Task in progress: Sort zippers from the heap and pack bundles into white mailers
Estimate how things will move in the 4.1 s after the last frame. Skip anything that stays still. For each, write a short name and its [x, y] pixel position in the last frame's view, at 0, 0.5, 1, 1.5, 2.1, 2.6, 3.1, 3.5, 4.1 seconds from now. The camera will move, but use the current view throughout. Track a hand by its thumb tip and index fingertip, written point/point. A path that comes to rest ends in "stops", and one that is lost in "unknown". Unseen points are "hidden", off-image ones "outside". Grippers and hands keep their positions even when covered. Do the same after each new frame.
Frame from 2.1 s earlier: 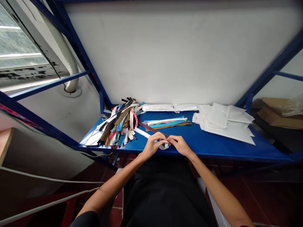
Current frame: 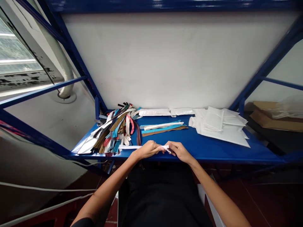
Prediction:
white zipper: [144, 148] [145, 147] [157, 147] [165, 143] [166, 143] [162, 126] stops
dark brown zipper: [139, 135] [139, 135] [139, 135] [139, 135] [139, 135] [139, 135] [139, 135] [139, 143] [152, 135]
left hand: [165, 148]/[163, 153] [167, 154]/[166, 136] [150, 148]/[161, 147] [167, 154]/[169, 140] [173, 154]/[175, 146] [139, 118]/[142, 119] [132, 156]/[147, 150] [140, 154]/[147, 152] [163, 145]/[169, 142]
right hand: [169, 143]/[164, 151] [165, 148]/[166, 150] [166, 146]/[168, 151] [167, 150]/[172, 153] [166, 150]/[170, 155] [182, 128]/[184, 131] [171, 140]/[171, 140] [167, 145]/[167, 148] [170, 148]/[165, 148]

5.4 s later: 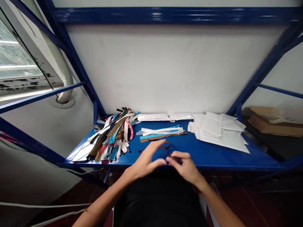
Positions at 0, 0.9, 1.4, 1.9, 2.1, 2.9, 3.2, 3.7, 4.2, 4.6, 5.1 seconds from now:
dark brown zipper: [164, 148] [160, 135] stops
coral pink zipper: [131, 130] [131, 130] [131, 130] [128, 127] [124, 127] [122, 131] [178, 163] [191, 156] [186, 154] [184, 163] [182, 141]
left hand: [164, 158]/[167, 142] [135, 135]/[134, 129] [129, 136]/[129, 133] [129, 136]/[128, 125] [125, 132]/[121, 121] [125, 129]/[125, 128] [164, 158]/[172, 155] [166, 155]/[170, 149] [164, 151]/[169, 156] [162, 153]/[162, 161] [159, 157]/[149, 162]
right hand: [168, 158]/[170, 165] [185, 137]/[186, 134] [183, 139]/[182, 139] [174, 141]/[175, 136] [174, 142]/[175, 136] [173, 144]/[173, 139] [162, 166]/[156, 170] [165, 151]/[165, 162] [165, 152]/[164, 153] [163, 158]/[161, 163] [193, 138]/[190, 140]

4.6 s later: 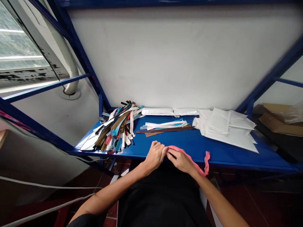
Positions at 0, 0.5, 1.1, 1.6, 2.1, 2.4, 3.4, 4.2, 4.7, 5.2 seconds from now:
coral pink zipper: [190, 159] [189, 136] [182, 142] [167, 142] [134, 148] [156, 153] [167, 149] [166, 149] [170, 143] [171, 151]
left hand: [166, 148]/[165, 155] [163, 151]/[152, 155] [157, 145]/[158, 136] [164, 150]/[169, 147] [121, 119]/[129, 125] [152, 136]/[158, 144] [150, 132]/[155, 138] [167, 149]/[164, 153] [150, 137]/[149, 140] [167, 150]/[169, 155]
right hand: [166, 153]/[165, 157] [198, 134]/[195, 136] [204, 134]/[205, 135] [168, 153]/[165, 158] [189, 138]/[187, 140] [156, 165]/[150, 161] [170, 146]/[178, 135] [167, 150]/[166, 158] [178, 143]/[178, 151] [165, 151]/[166, 157]

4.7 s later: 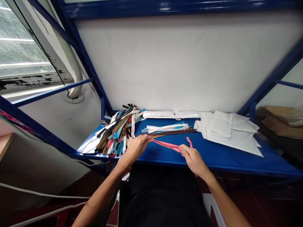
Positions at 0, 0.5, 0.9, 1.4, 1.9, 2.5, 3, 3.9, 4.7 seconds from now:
coral pink zipper: [171, 146] [173, 154] [171, 156] [170, 152] [159, 132] [170, 122] [168, 122] [167, 122] [165, 120]
left hand: [152, 140]/[150, 143] [168, 153]/[170, 158] [170, 162]/[167, 154] [162, 149]/[167, 150] [123, 123]/[125, 131] [138, 122]/[137, 120] [133, 126]/[132, 125] [161, 130]/[160, 123] [157, 122]/[158, 119]
right hand: [180, 146]/[180, 154] [167, 154]/[167, 161] [167, 155]/[168, 162] [172, 152]/[170, 158] [196, 140]/[192, 143] [194, 122]/[195, 124] [177, 121]/[175, 121] [174, 130]/[173, 122] [177, 126]/[175, 125]

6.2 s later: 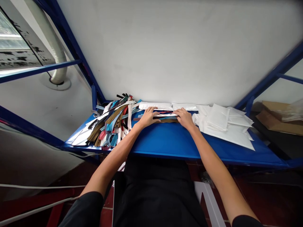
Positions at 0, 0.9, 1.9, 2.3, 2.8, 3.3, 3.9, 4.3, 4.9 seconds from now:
dark brown zipper: [163, 119] hidden [158, 124] stops
pale pink zipper: [129, 115] [129, 115] [131, 114] [132, 114] [149, 121] [155, 126] [156, 129] stops
left hand: [159, 119]/[160, 115] [151, 116]/[158, 113] [133, 108]/[129, 105] [137, 105]/[137, 106] [151, 120]/[146, 121] [157, 133]/[156, 130] [163, 141]/[161, 150] [163, 141]/[159, 150] [166, 145]/[160, 149]
right hand: [178, 116]/[172, 114] [172, 120]/[172, 120] [170, 120]/[169, 113] [165, 118]/[163, 115] [154, 153]/[152, 143] [168, 139]/[164, 132] [163, 147]/[158, 138] [164, 147]/[158, 144] [165, 146]/[160, 146]

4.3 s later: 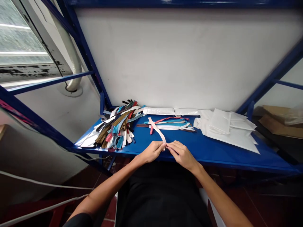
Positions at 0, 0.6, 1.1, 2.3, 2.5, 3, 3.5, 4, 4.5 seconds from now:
pale pink zipper: [160, 132] [160, 131] [163, 133] [174, 143] [168, 144] [165, 142] [164, 125] [168, 125] [168, 125]
left hand: [166, 143]/[162, 152] [169, 146]/[163, 151] [163, 148]/[161, 155] [163, 151]/[163, 135] [171, 163]/[176, 154] [164, 150]/[164, 150] [140, 122]/[141, 123] [123, 123]/[121, 120] [116, 118]/[115, 117]
right hand: [167, 149]/[161, 146] [168, 147]/[163, 148] [164, 154]/[161, 158] [177, 153]/[177, 153] [162, 161]/[167, 162] [169, 149]/[170, 155] [190, 128]/[189, 131] [180, 133]/[182, 128] [178, 135]/[177, 134]

